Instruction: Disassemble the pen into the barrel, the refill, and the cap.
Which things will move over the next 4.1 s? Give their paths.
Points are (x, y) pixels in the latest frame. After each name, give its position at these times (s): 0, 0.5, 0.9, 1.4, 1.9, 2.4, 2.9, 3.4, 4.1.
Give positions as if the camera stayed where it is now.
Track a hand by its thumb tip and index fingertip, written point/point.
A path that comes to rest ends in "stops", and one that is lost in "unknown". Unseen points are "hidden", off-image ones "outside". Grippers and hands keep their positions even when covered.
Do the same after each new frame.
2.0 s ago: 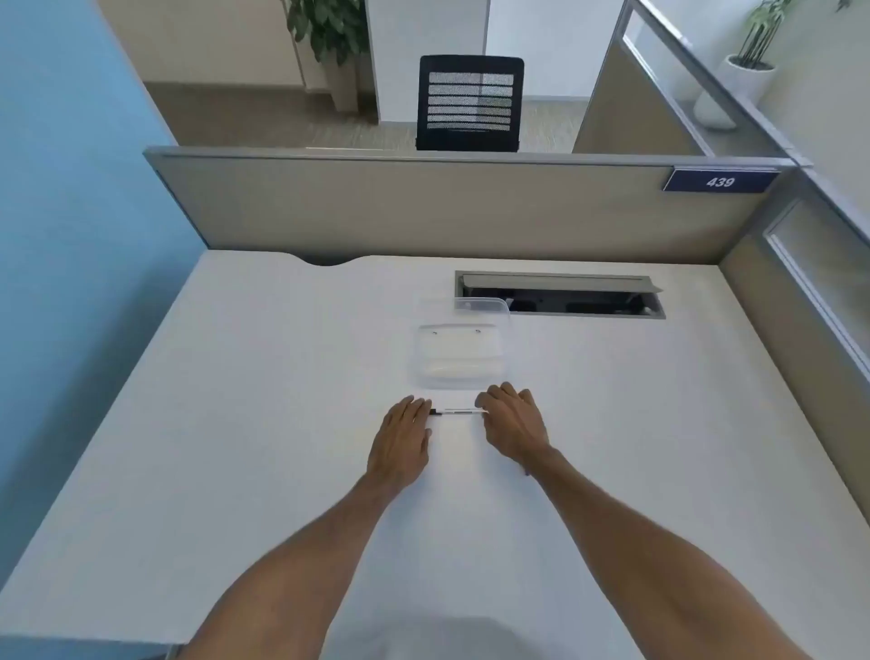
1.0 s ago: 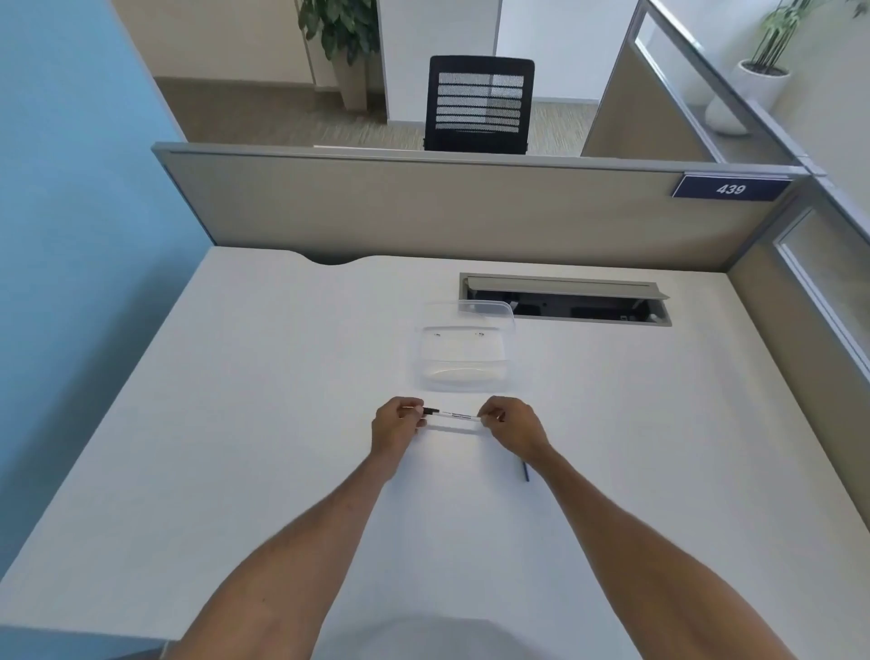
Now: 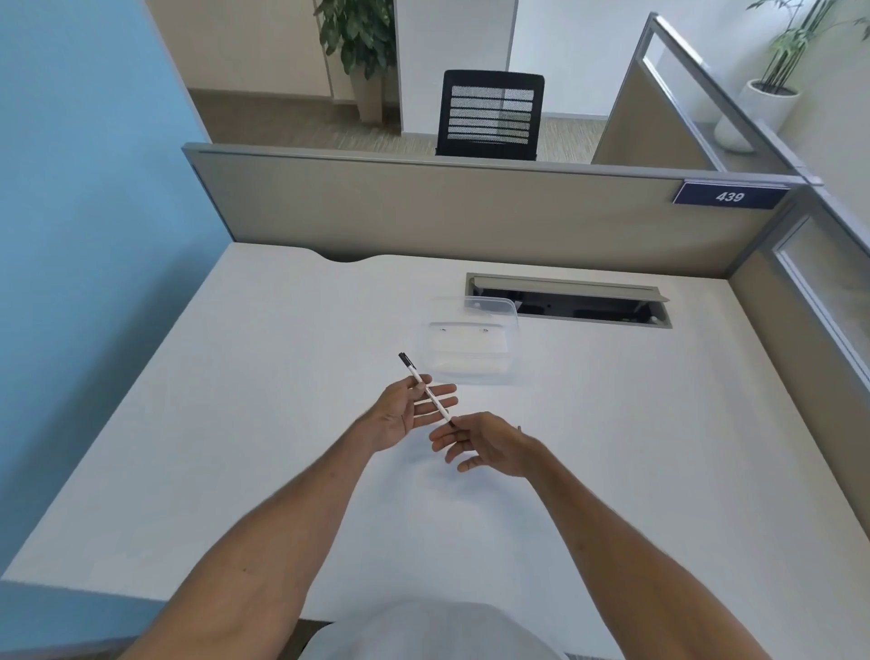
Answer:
white pen barrel with black tip: (426, 388) (421, 379) (419, 379) (423, 376) (425, 371) (424, 368) (414, 368) (402, 386) (407, 393)
short black pen cap: (453, 423) hidden hidden hidden hidden hidden (440, 404) (460, 409) (490, 408)
left hand: (425, 387)/(431, 385) (422, 378)/(428, 377) (423, 375)/(426, 377) (429, 381)/(438, 378) (431, 375)/(438, 372) (431, 374)/(440, 373) (425, 376)/(434, 375) (409, 382)/(410, 384) (412, 394)/(417, 392)
right hand: (455, 424)/(434, 444) (446, 411)/(446, 430) (456, 413)/(455, 430) (455, 406)/(450, 422) (454, 399)/(442, 419) (443, 395)/(441, 420) (447, 408)/(440, 418) (466, 420)/(465, 422) (499, 417)/(501, 413)

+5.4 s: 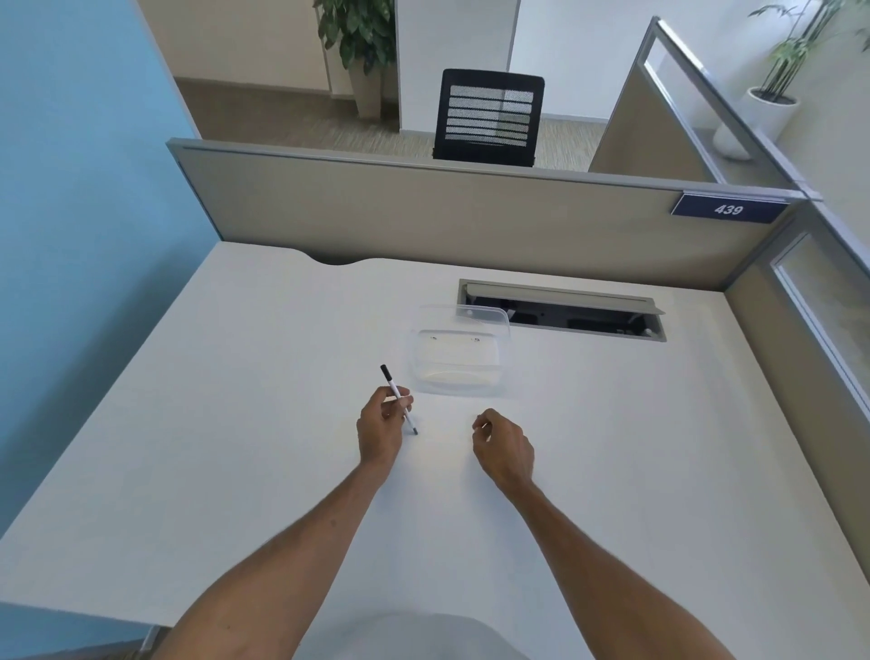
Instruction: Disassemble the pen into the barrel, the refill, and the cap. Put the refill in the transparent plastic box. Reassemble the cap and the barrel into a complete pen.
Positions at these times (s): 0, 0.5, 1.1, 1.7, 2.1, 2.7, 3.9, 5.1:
white pen barrel with black tip: (398, 397) (368, 375) (377, 415) (388, 409) (387, 401) (389, 404) (411, 422) (400, 396)
thin dark pen refill: (415, 431) (429, 435) (421, 424) (427, 370) (430, 337) (417, 347) stops
thin dark pen refill: (505, 450) (505, 450) (505, 450) (505, 450) (505, 450) (505, 450) (511, 455) (438, 404)
left hand: (405, 401)/(409, 398) (374, 375)/(376, 372) (381, 413)/(390, 410) (390, 406)/(399, 404) (390, 398)/(398, 396) (392, 402)/(398, 399) (417, 426)/(421, 420) (402, 393)/(405, 394)
right hand: (490, 436)/(479, 433) (473, 436)/(463, 434) (422, 426)/(432, 426) (430, 378)/(432, 380) (434, 334)/(432, 337) (447, 324)/(445, 333) (512, 462)/(526, 462) (445, 408)/(445, 405)

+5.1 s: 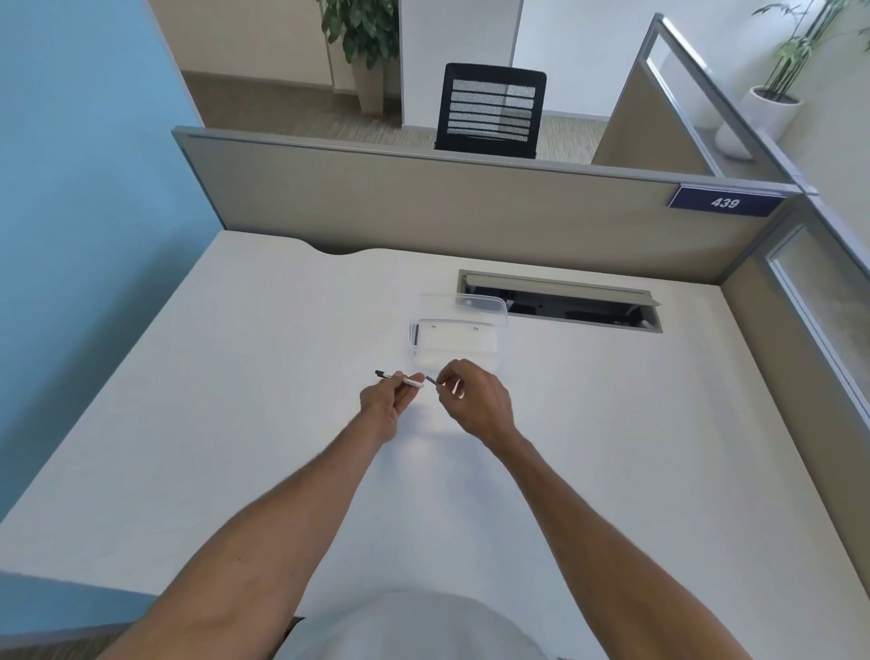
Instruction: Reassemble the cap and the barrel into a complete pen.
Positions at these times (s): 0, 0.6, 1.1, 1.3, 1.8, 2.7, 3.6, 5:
short black pen cap: (477, 411) (477, 411) (477, 411) (477, 411) (477, 411) (477, 411) (447, 392) (437, 392)
right hand: (443, 391)/(443, 388) (437, 396)/(434, 392) (438, 393)/(439, 389) (437, 391)/(437, 387) (446, 359)/(449, 378) (501, 410)/(493, 406) (458, 401)/(461, 401) (446, 400)/(451, 394)

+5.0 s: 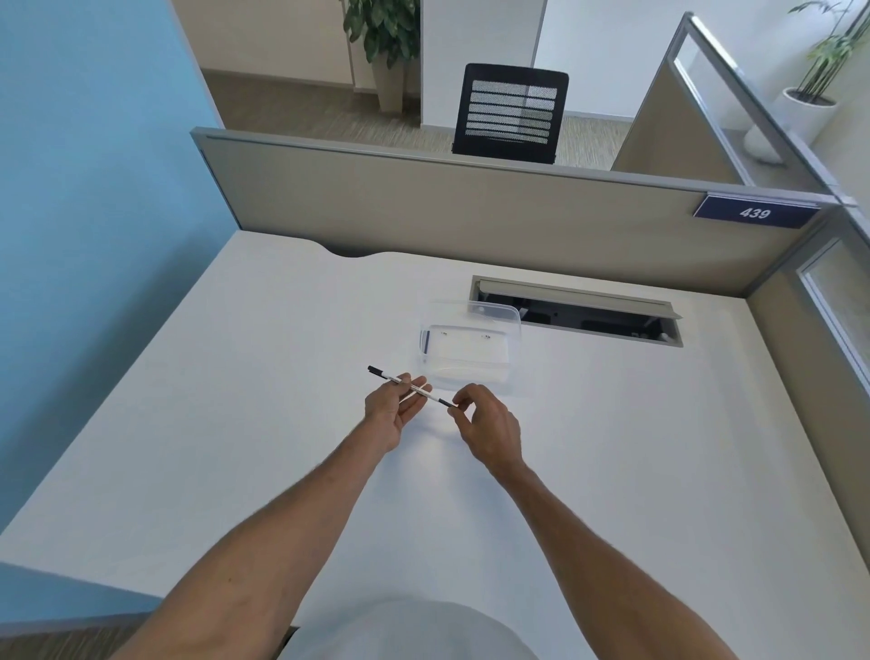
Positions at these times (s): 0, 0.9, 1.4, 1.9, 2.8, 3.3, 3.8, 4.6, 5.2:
white pen barrel with black tip: (404, 384) (407, 379) (426, 378) (466, 386) (511, 396) (523, 401) (530, 400) (509, 401) (462, 410)
short black pen cap: (446, 403) (447, 402) (468, 389) (495, 385) (544, 378) (558, 382) (567, 384) (550, 381) hidden
left hand: (410, 384)/(413, 380) (416, 379)/(419, 377) (431, 378)/(436, 377) (449, 383)/(458, 393) (486, 417)/(484, 416) (496, 419)/(493, 419) (500, 421)/(497, 417) (481, 407)/(487, 420) (433, 413)/(434, 411)
right hand: (455, 412)/(460, 406) (453, 411)/(460, 403) (474, 392)/(477, 396) (510, 389)/(509, 390) (545, 373)/(513, 375) (555, 368)/(537, 406) (559, 372)/(546, 404) (546, 373)/(526, 391) (492, 419)/(488, 413)

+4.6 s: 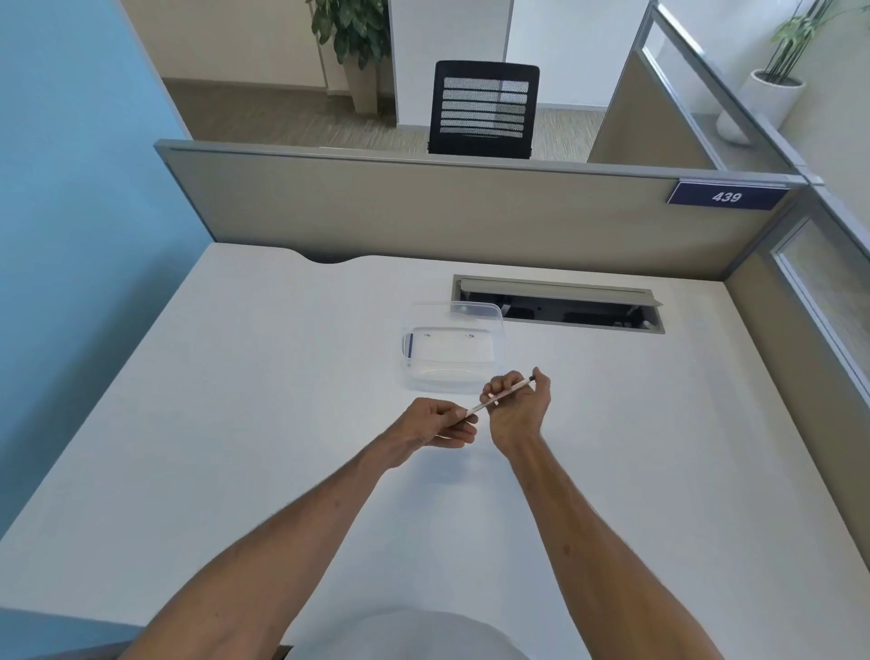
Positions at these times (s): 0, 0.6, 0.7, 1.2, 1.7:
white pen barrel with black tip: (493, 400) (448, 411) stops
left hand: (466, 408)/(473, 420) (419, 417)/(420, 414) (418, 414)/(418, 412) (417, 411)/(419, 408) (407, 410)/(415, 404)
right hand: (529, 369)/(510, 389) (479, 418)/(475, 412) (479, 415)/(476, 408) (477, 419)/(473, 415) (484, 421)/(475, 411)

